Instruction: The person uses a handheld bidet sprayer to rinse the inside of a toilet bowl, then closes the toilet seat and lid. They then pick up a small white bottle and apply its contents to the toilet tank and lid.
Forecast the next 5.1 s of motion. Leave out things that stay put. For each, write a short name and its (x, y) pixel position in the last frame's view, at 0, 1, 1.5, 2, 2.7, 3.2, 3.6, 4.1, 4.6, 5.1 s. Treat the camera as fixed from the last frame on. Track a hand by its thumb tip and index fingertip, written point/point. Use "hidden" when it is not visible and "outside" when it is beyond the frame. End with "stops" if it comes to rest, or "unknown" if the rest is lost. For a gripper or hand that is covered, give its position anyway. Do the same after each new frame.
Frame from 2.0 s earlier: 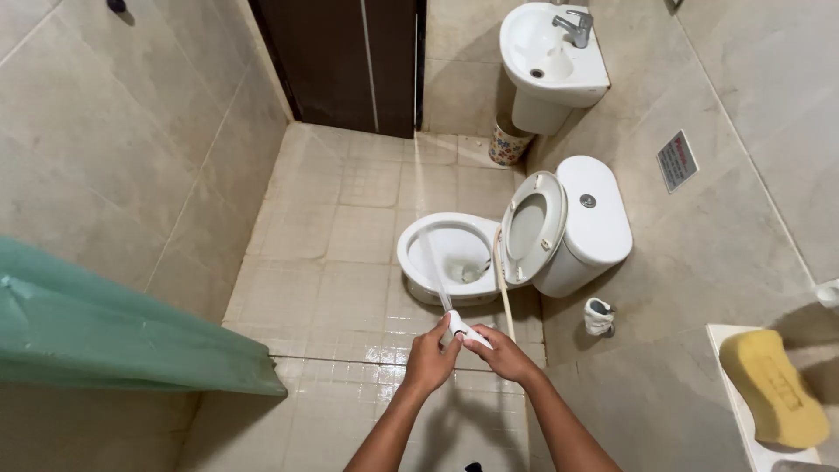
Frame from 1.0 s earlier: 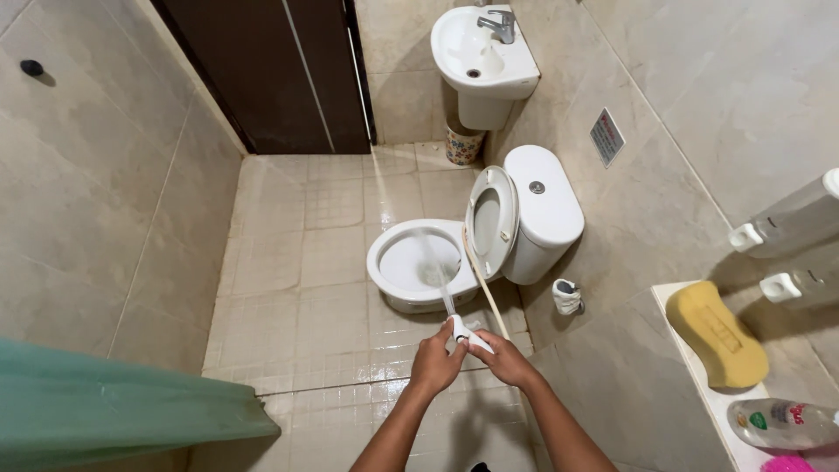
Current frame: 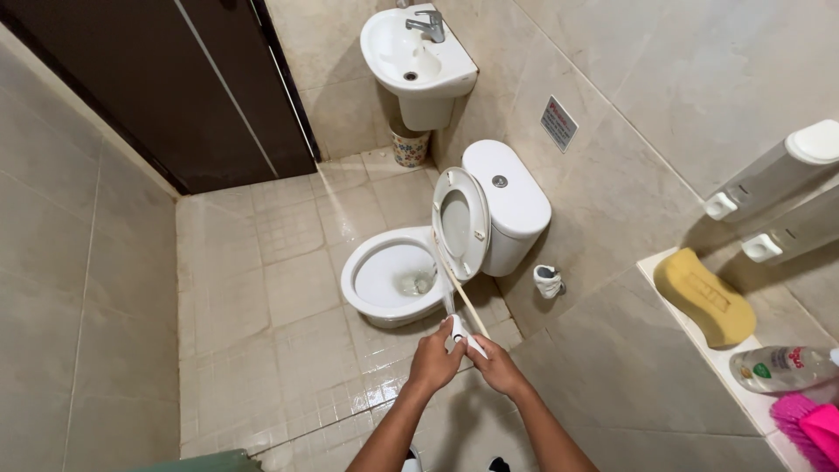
white handheld bidet sprayer: (464, 334) (457, 339) (457, 342) (456, 341) (436, 357) (431, 369) (442, 366) (465, 355) (475, 350) (467, 345)
left hand: (464, 340)/(450, 316) (458, 346)/(442, 322) (458, 348)/(441, 324) (458, 349)/(437, 327) (438, 368)/(414, 347) (432, 384)/(407, 363) (441, 380)/(417, 361) (463, 365)/(444, 346) (472, 361)/(458, 340) (466, 354)/(448, 335)
right hand: (464, 347)/(461, 344) (459, 352)/(457, 348) (460, 354)/(457, 349) (460, 354)/(458, 354) (442, 369)/(441, 369) (436, 379)/(437, 379) (446, 376)/(451, 378) (469, 364)/(474, 365) (477, 360)/(485, 359) (469, 355)/(476, 355)

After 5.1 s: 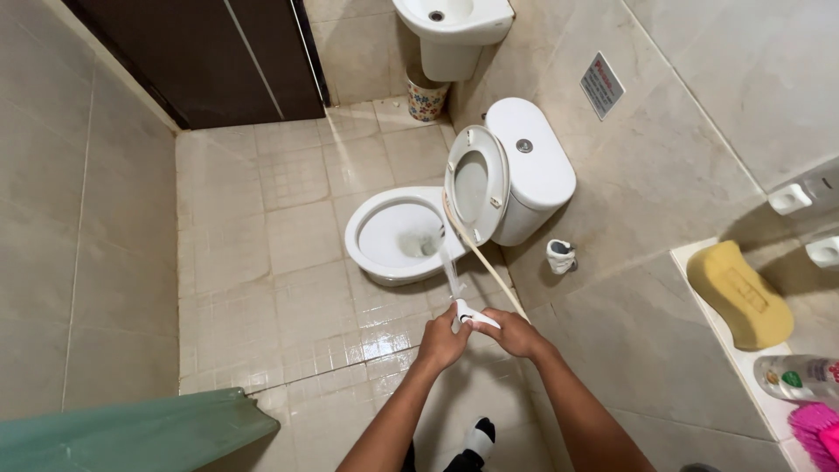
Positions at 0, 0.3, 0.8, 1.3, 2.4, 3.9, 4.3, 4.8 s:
white handheld bidet sprayer: (472, 315) (457, 312) (441, 315) (438, 318) (460, 312) (453, 326) (458, 330) (462, 330)
left hand: (470, 323)/(454, 302) (452, 321)/(439, 299) (435, 323)/(422, 304) (432, 328)/(419, 307) (454, 319)/(448, 298) (449, 338)/(433, 315) (455, 342)/(436, 318) (459, 342)/(440, 319)
right hand: (473, 325)/(479, 325) (457, 321)/(462, 323) (442, 327)/(444, 327) (437, 330)/(444, 332) (458, 322)/(466, 322) (454, 339)/(460, 335) (459, 344)/(466, 338) (463, 344)/(468, 336)

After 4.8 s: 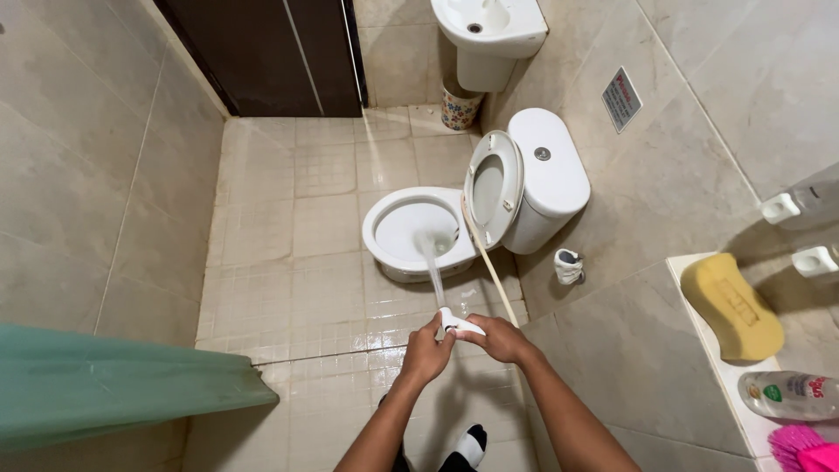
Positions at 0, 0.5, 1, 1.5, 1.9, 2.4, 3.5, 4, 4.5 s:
white handheld bidet sprayer: (458, 323) (456, 321) (454, 312) (454, 292) (453, 269) (461, 275) (457, 279) (465, 287) (463, 297)
left hand: (453, 333)/(438, 310) (452, 328)/(439, 309) (449, 318)/(439, 299) (448, 297)/(438, 279) (448, 270)/(438, 252) (455, 277)/(446, 260) (451, 284)/(438, 266) (460, 296)/(446, 275) (456, 306)/(444, 285)
right hand: (456, 335)/(463, 330) (457, 332)/(464, 333) (453, 322)/(456, 325) (453, 301)/(453, 306) (451, 277)/(452, 285) (460, 284)/(461, 293) (457, 287)/(460, 292) (465, 297)/(464, 294) (464, 306)/(465, 307)

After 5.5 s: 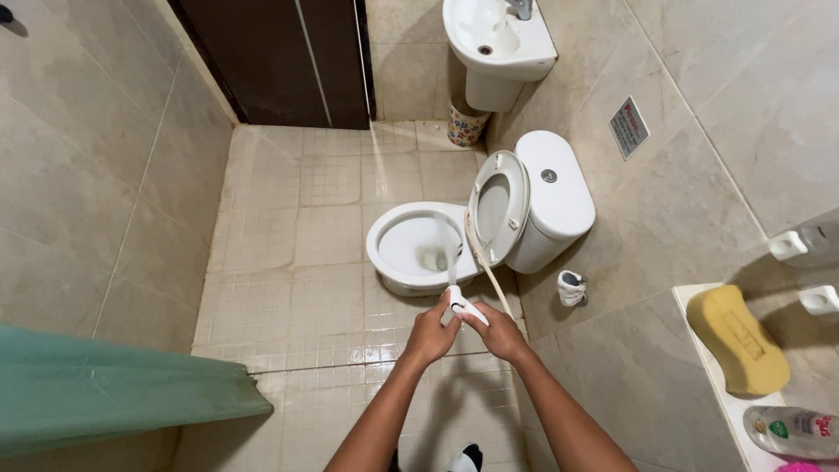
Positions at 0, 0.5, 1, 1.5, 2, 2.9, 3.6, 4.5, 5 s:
white handheld bidet sprayer: (463, 304) (445, 316) (457, 327) (467, 328) (468, 309) (461, 261) (450, 263) (433, 298) (434, 306)
left hand: (461, 317)/(446, 289) (439, 329)/(426, 301) (454, 343)/(437, 318) (464, 339)/(449, 317) (467, 320)/(452, 297) (452, 264)/(444, 248) (440, 266)/(434, 251) (414, 312)/(419, 281) (415, 316)/(421, 287)
right hand: (462, 315)/(467, 315) (445, 328)/(447, 324) (460, 338)/(461, 337) (469, 337)/(473, 336) (470, 319)/(474, 319) (461, 266)/(464, 279) (450, 268)/(449, 273) (430, 305)/(434, 318) (431, 314)/(432, 324)

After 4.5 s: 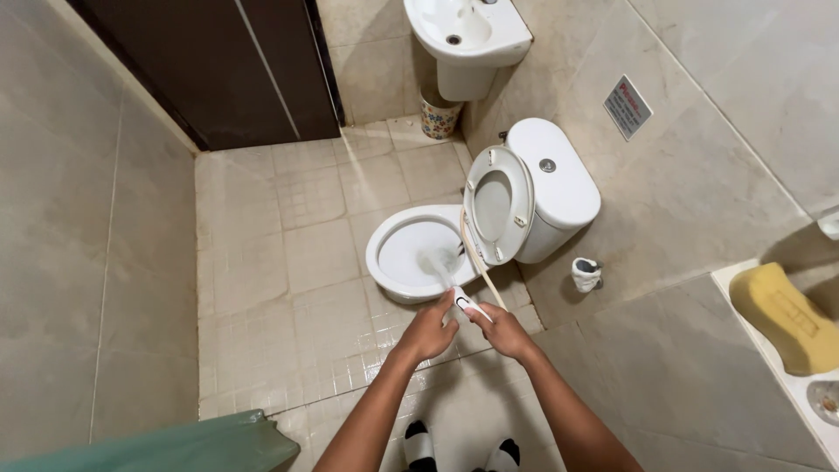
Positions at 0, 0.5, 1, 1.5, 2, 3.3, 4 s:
white handheld bidet sprayer: (468, 303) (469, 311) (469, 309) (471, 317) (480, 315) (444, 336) (448, 323)
left hand: (454, 322)/(449, 288) (455, 327)/(453, 294) (453, 326)/(454, 291) (460, 335)/(456, 303) (469, 335)/(462, 302) (436, 362)/(421, 330) (441, 348)/(429, 314)
right hand: (467, 311)/(470, 322) (467, 319)/(470, 329) (468, 317)/(472, 329) (471, 327)/(472, 323) (479, 326)/(484, 328) (449, 346)/(457, 349) (452, 335)/(456, 330)

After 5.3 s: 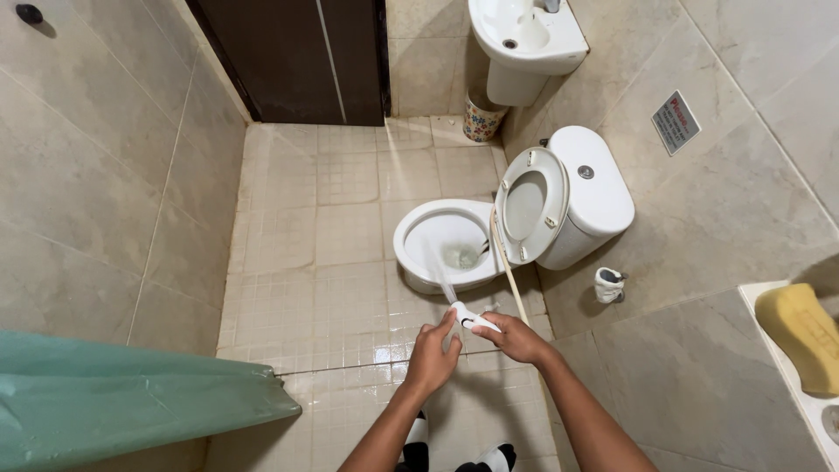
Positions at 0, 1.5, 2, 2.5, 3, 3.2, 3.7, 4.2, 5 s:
white handheld bidet sprayer: (472, 319) (493, 306) (483, 292) (465, 300) (462, 314) (463, 309) (483, 296) (489, 301) (474, 304)
left hand: (457, 338)/(452, 308) (485, 323)/(474, 293) (477, 310)/(464, 278) (460, 320)/(444, 289) (458, 340)/(440, 310) (461, 332)/(442, 303) (481, 313)/(464, 283) (486, 317)/(474, 290) (470, 323)/(454, 294)
right hand: (475, 330)/(476, 331) (492, 316)/(502, 318) (482, 303)/(488, 301) (465, 312)/(471, 309) (466, 325)/(470, 324) (466, 321)/(471, 319) (483, 307)/(486, 303) (489, 311)/(497, 314) (475, 314)/(478, 320)

